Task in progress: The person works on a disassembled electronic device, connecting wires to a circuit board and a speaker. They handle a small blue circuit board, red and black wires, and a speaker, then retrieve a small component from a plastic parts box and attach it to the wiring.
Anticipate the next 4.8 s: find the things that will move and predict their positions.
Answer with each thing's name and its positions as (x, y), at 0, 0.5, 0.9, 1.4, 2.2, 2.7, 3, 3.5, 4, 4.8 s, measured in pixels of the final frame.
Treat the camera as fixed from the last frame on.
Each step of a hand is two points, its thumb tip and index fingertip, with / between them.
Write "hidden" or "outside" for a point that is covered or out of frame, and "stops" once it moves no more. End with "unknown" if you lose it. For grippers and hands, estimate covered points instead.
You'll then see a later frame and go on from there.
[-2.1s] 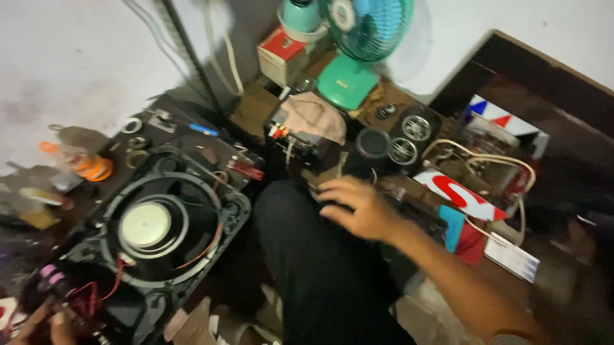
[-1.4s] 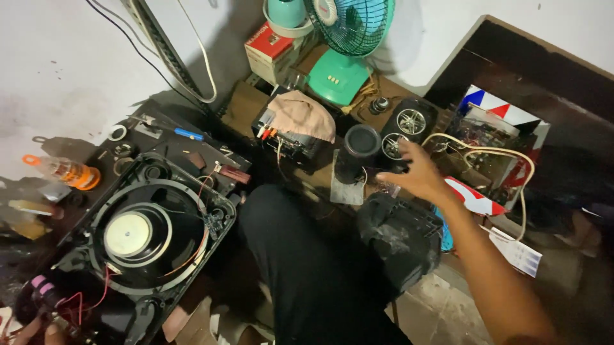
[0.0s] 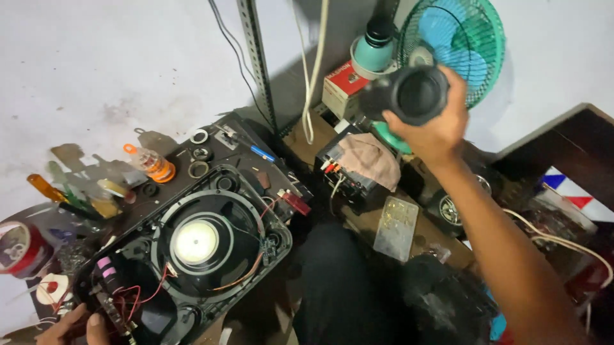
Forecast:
black cylindrical bottle: (408, 97) (308, 106) (310, 114) stops
clear plastic parts box: (396, 228) (396, 228) (396, 228) (396, 228) (394, 222) (402, 220) (400, 250) (290, 267) (278, 284) (274, 296)
left hand: (98, 311)/(83, 304) (94, 314)/(81, 308) (96, 313)/(84, 309) (100, 313)/(85, 306) (77, 323)/(61, 314) (49, 344)/(48, 329) outside (267, 323)/(257, 302) (284, 297)/(280, 281) (279, 300)/(263, 266)
right hand: (388, 112)/(439, 69) (302, 96)/(329, 81) (301, 109)/(330, 90) (313, 106)/(335, 85) (374, 217)/(420, 216) (390, 203)/(425, 211) (391, 228)/(404, 229) (287, 263)/(318, 198) (295, 268)/(316, 217) (308, 267)/(313, 241)

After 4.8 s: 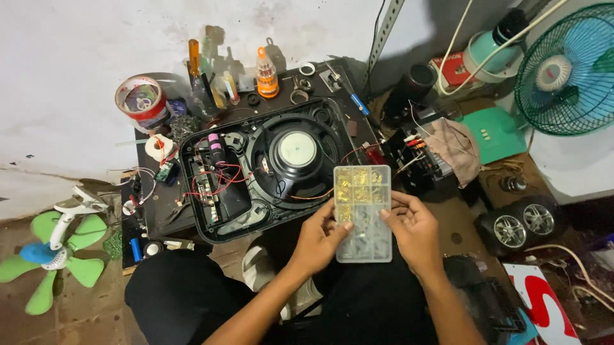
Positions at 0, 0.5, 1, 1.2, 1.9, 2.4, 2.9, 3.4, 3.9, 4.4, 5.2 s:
clear plastic parts box: (363, 214) (361, 211) (364, 216) (364, 217) (368, 157) (367, 97) (461, 130) (452, 139) stops
left hand: (353, 225)/(342, 195) (346, 213)/(341, 190) (343, 213)/(339, 218) (345, 214)/(343, 215) (340, 191)/(334, 175) (289, 189)/(289, 181) (286, 189)/(286, 181) (286, 186)/(286, 178) (286, 186)/(286, 177) stops
right hand: (382, 211)/(391, 193) (380, 207)/(386, 193) (379, 210)/(393, 193) (382, 206)/(392, 189) (383, 142)/(386, 122) (377, 83)/(379, 71) (468, 120)/(471, 110) (441, 144)/(466, 113) (462, 141)/(471, 118) (504, 117)/(500, 122) (480, 107)/(486, 95)

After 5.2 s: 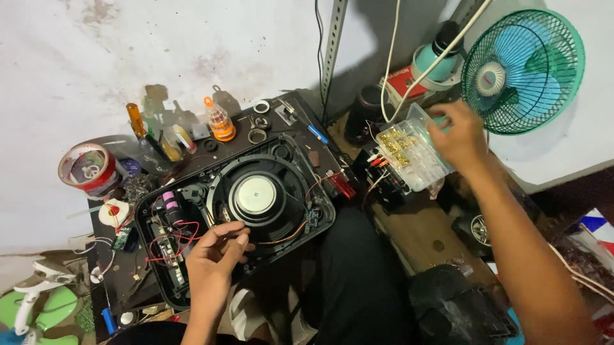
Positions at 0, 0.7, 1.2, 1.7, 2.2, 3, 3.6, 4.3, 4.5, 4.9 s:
clear plastic parts box: (413, 154) (402, 161) stops
small clear connector sleeve: hidden hidden hidden hidden hidden hidden (390, 122) (381, 126) (384, 127) (346, 141)
left hand: (243, 237)/(243, 226) (244, 238)/(243, 227) (245, 238)/(246, 229) (157, 245)/(153, 239) (47, 270)/(47, 263) (55, 262)/(51, 257) (60, 263)/(51, 259) (62, 263)/(56, 258) (65, 262)/(58, 259) (69, 263)/(62, 258)
right hand: (428, 122)/(431, 110) (402, 134)/(398, 131) (394, 132)/(403, 132) (399, 129)/(413, 124) (406, 121)/(419, 123) (406, 120)/(409, 120) (389, 125)/(388, 120) (387, 125)/(385, 123) (386, 127)/(384, 124) (359, 151)/(355, 147)

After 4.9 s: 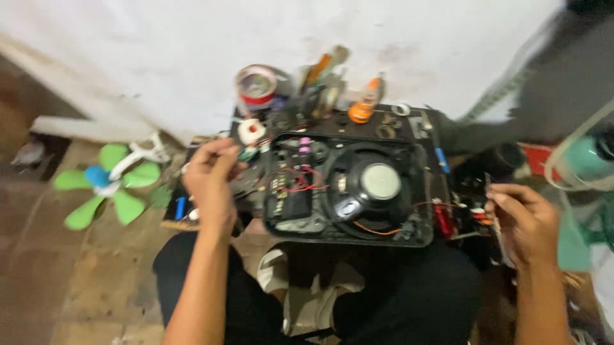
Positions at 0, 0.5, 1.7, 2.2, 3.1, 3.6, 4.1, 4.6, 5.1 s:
small clear connector sleeve: (487, 182) (388, 174) (343, 184) hidden hidden hidden hidden hidden hidden
left hand: (234, 150)/(231, 143) (248, 160)/(251, 157) (298, 180)/(304, 165) (304, 183)/(311, 159) (311, 193)/(317, 166) (309, 190)/(319, 174) (310, 188)/(315, 179) (296, 165)/(304, 143) (292, 175)/(298, 166)
right hand: (496, 197)/(493, 192) (394, 174)/(391, 169) (358, 185)/(347, 184) (317, 181)/(316, 174) (321, 182)/(320, 184) stops

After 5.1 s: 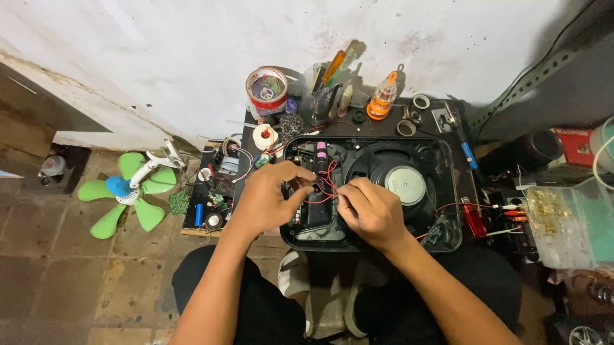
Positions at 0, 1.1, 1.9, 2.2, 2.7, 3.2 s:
left hand: (309, 185)/(316, 176) (299, 161)/(299, 164) (334, 196)/(338, 181) (332, 190)/(329, 184) (330, 183)/(331, 182) (333, 183)/(332, 181)
right hand: (342, 188)/(340, 193) (343, 187)/(343, 192) (341, 188)/(342, 191) (342, 188)/(342, 190) (355, 180)/(345, 177) (364, 185)/(348, 182)

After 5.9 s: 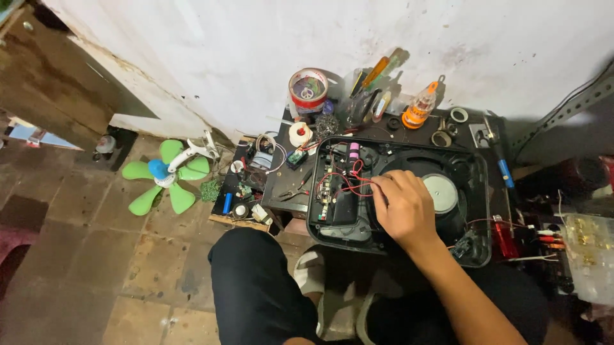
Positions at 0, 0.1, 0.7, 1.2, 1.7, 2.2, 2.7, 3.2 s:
small clear connector sleeve: hidden hidden hidden hidden (389, 171) (427, 167) (416, 168) hidden
right hand: (373, 183)/(373, 184) (374, 183)/(373, 184) (368, 186)/(371, 185) (369, 181)/(369, 181) (401, 177)/(390, 174) (440, 171)/(427, 167) (432, 173)/(415, 166) (362, 183)/(367, 174)

